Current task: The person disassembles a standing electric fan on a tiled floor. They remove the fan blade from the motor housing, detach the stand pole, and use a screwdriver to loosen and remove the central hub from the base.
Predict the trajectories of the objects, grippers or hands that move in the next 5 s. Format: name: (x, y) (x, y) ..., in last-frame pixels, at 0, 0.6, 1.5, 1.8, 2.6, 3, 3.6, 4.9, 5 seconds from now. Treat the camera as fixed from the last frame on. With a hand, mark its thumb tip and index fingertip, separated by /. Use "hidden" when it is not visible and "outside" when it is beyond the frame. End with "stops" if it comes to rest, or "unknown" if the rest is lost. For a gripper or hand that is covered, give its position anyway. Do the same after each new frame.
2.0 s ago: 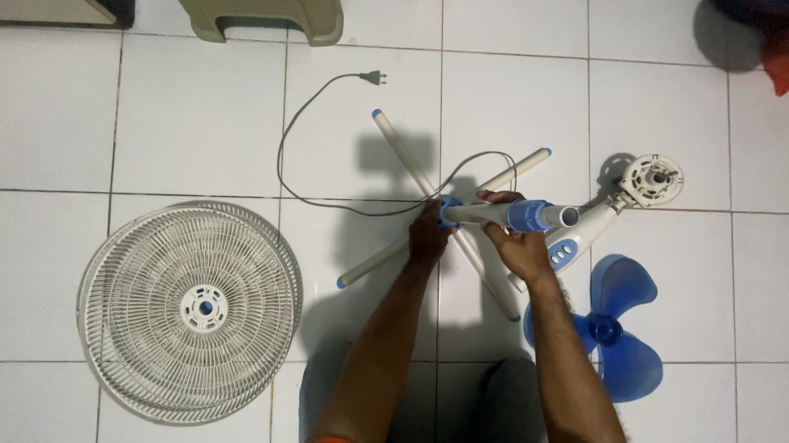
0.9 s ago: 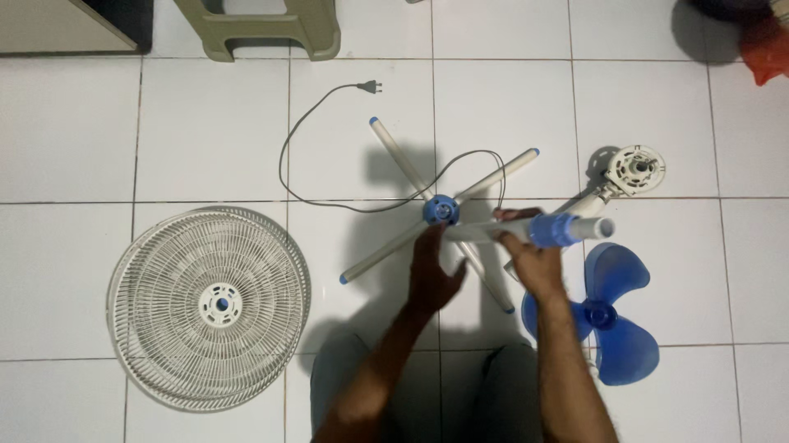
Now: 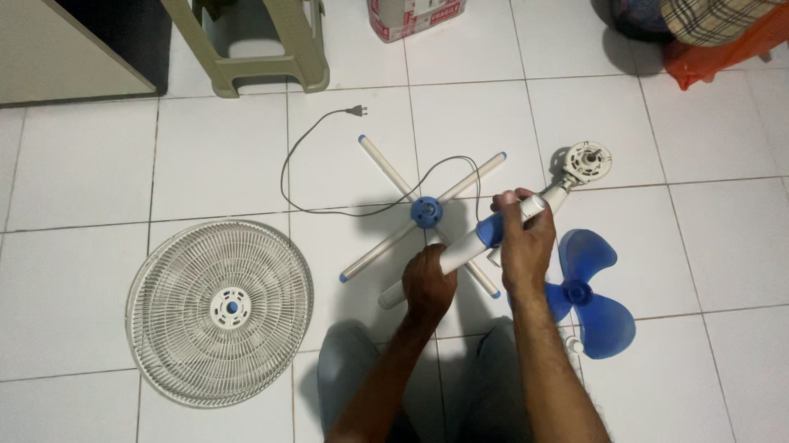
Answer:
white outer stand pole with black tip: (444, 262) (450, 266) (458, 276) (454, 276) (453, 279) (453, 280) (449, 285) (447, 295) (446, 297)
thin white inner pole: (528, 208) (539, 209) (524, 197) (514, 200) (511, 198) (511, 204) (505, 209) (501, 232) (502, 230)
blue locking collar: (493, 229) (518, 222) (503, 222) (496, 223) (494, 222) (495, 225) (490, 230) (520, 216) (534, 214)
left hand: (451, 263)/(443, 247) (457, 266)/(451, 255) (469, 289)/(464, 278) (464, 287)/(458, 277) (463, 295)/(455, 291) (460, 296)/(454, 292) (458, 303)/(450, 295) (455, 311)/(446, 301) (455, 311)/(448, 306)
right hand: (508, 198)/(510, 198) (493, 209)/(501, 214) (501, 211)/(508, 211) (500, 223)/(499, 218) (500, 211)/(490, 210) (511, 216)/(496, 207) (514, 217)/(490, 213) (515, 218)/(512, 224) (531, 216)/(525, 221)

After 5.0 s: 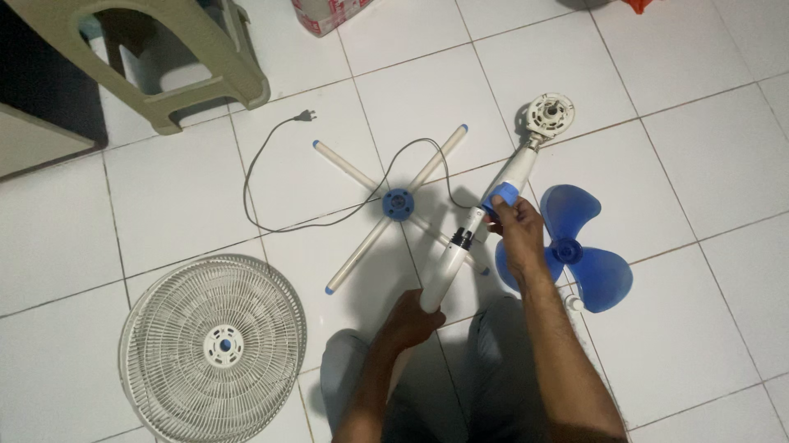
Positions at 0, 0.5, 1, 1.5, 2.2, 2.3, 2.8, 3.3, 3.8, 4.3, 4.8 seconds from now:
white outer stand pole with black tip: (432, 300) (435, 302) (439, 293) (438, 294) (439, 310) (437, 311) (436, 309) (444, 292) (461, 269) (459, 249) (408, 206)
thin white inner pole: (473, 220) (475, 224) (475, 218) (475, 217) (489, 213) (490, 209) (494, 203) (487, 202) (495, 181) (474, 170) (459, 219)
blue locking collar: (501, 198) (557, 196) (529, 204) (530, 202) hidden hidden hidden hidden hidden (527, 208) (527, 208)
left hand: (442, 314)/(436, 309) (446, 317)/(440, 313) (450, 308)/(443, 306) (451, 306)/(443, 303) (450, 323)/(441, 316) (448, 324)/(436, 315) (450, 321)/(439, 315) (460, 305)/(450, 299) (481, 285)/(474, 279) (479, 253)/(474, 254) (437, 202)/(430, 212)
right hand: (497, 201)/(494, 206) (549, 195)/(561, 192) (516, 209)/(541, 207) (524, 194)/(535, 202) (496, 178)/(487, 188) (501, 167)/(492, 180) (505, 161)/(503, 155) (495, 188)/(480, 185) (499, 181)/(495, 179) (482, 169)/(475, 170) (460, 263)/(430, 272)

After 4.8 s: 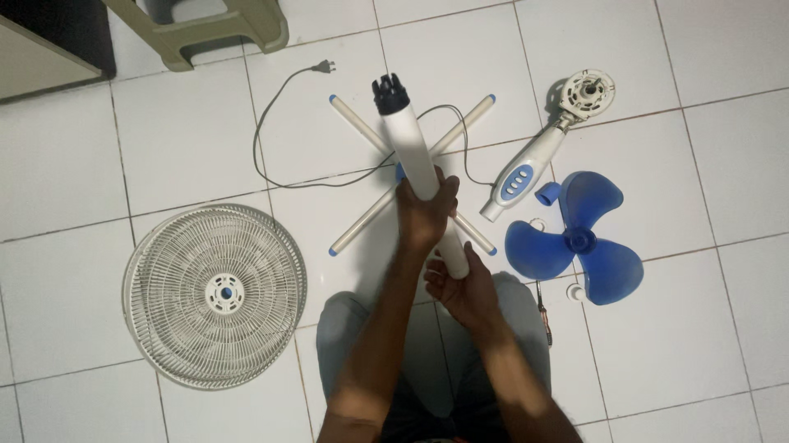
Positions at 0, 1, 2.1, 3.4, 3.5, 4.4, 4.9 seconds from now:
white outer stand pole with black tip: (423, 181) (287, 183) (291, 177) (308, 185) (307, 186) (301, 191) (301, 191)
thin white inner pole: (476, 194) (438, 279) (330, 181) (321, 194) stops
white cross base with blue hub: (411, 174) (411, 174) (411, 174) (424, 174) (423, 174) (428, 181) (430, 180)
left hand: (454, 180)/(446, 191) (288, 171)/(293, 168) (301, 176)/(287, 175) (323, 199)/(297, 187) (325, 198)/(299, 187) (384, 236)/(385, 222) (402, 229)/(394, 212)
right hand: (471, 243)/(438, 249) (503, 298)/(489, 302) (335, 225)/(342, 221) (346, 248)/(354, 236) (375, 255)/(379, 246) (499, 247)/(505, 238) (553, 318)/(567, 324)

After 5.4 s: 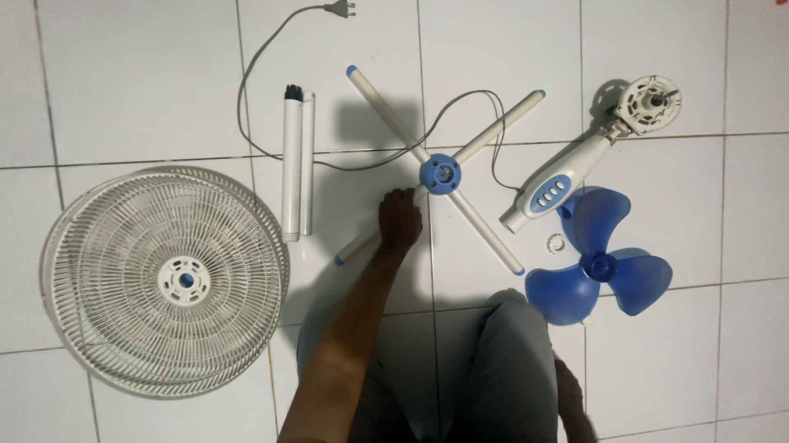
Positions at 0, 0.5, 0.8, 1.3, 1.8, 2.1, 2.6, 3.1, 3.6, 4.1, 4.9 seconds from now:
red and black screwdriver: (558, 322) (561, 310) (473, 207) (436, 185) (434, 181) (468, 186) (474, 219) (471, 220) (460, 223) (529, 213) (533, 221)
left hand: (418, 210)/(412, 192) (423, 201)/(410, 183) (425, 198)/(415, 186) (427, 195)/(416, 184) (428, 194)/(416, 184) (429, 192)/(420, 181) (468, 201)/(475, 196) (454, 196)/(465, 197) (437, 195)/(450, 199) (452, 193)/(461, 198) (482, 228)/(481, 230)
right hand: (538, 358)/(549, 352) (579, 327)/(582, 321) (505, 224)/(508, 217) (467, 198)/(473, 196) (455, 187)/(471, 190) (509, 188)/(503, 206) (508, 223)/(491, 230) (500, 230)/(487, 236) (481, 251)/(487, 245) (549, 238)/(547, 232) (543, 228)/(540, 220)

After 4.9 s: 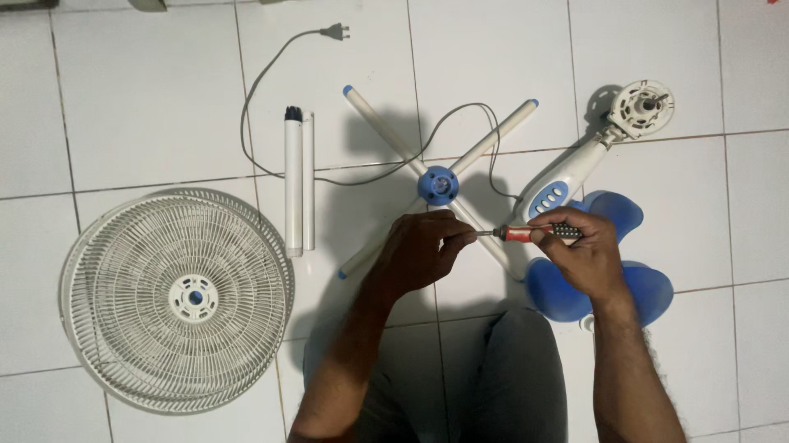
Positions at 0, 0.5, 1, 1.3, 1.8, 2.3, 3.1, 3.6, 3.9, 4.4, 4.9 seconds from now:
white cross base with blue hub: (438, 186) (438, 186) (438, 186) (438, 186) (437, 173) (439, 173) stops
red and black screwdriver: (513, 234) (535, 235) (524, 263) (513, 235) (461, 186) (452, 184) (454, 179) stops
left hand: (472, 236)/(472, 238) (490, 218)/(458, 167) (496, 226)/(495, 225) (445, 220)/(445, 203) (408, 208)/(399, 196) (408, 208)/(407, 195) stops
right hand: (534, 234)/(531, 227) (556, 234)/(551, 231) (543, 261)/(529, 264) (531, 241)/(526, 242) (465, 186)/(474, 182) (448, 188)/(460, 185) (451, 183)/(464, 178) stops

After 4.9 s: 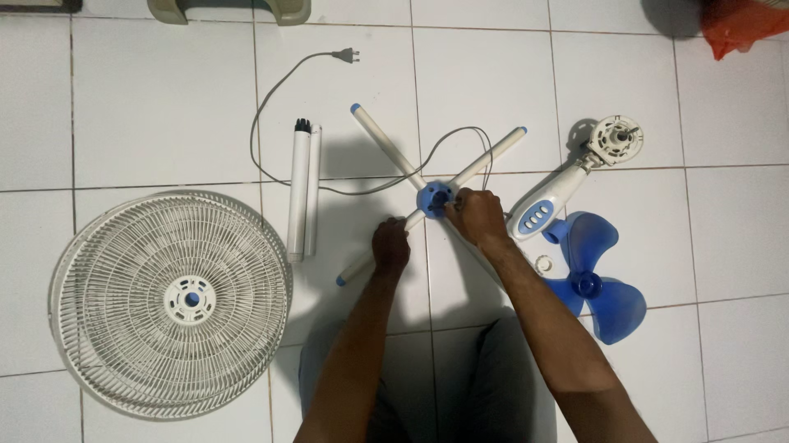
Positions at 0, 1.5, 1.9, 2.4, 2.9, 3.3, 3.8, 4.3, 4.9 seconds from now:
red and black screwdriver: (451, 204) (438, 199) (438, 203) (437, 208) (435, 209) (433, 209) stops
left hand: (405, 231)/(405, 220) (404, 231)/(405, 226) (405, 229)/(404, 223) (404, 229)/(405, 222) (414, 232)/(405, 219) (432, 220)/(421, 197) stops
right hand: (446, 209)/(459, 206) (439, 206)/(461, 217) (439, 208)/(443, 204) (449, 218)/(456, 217) (443, 211)/(448, 212) (433, 214)/(446, 217) (436, 216)/(452, 207) (432, 212)/(446, 207) (433, 216)/(433, 203)

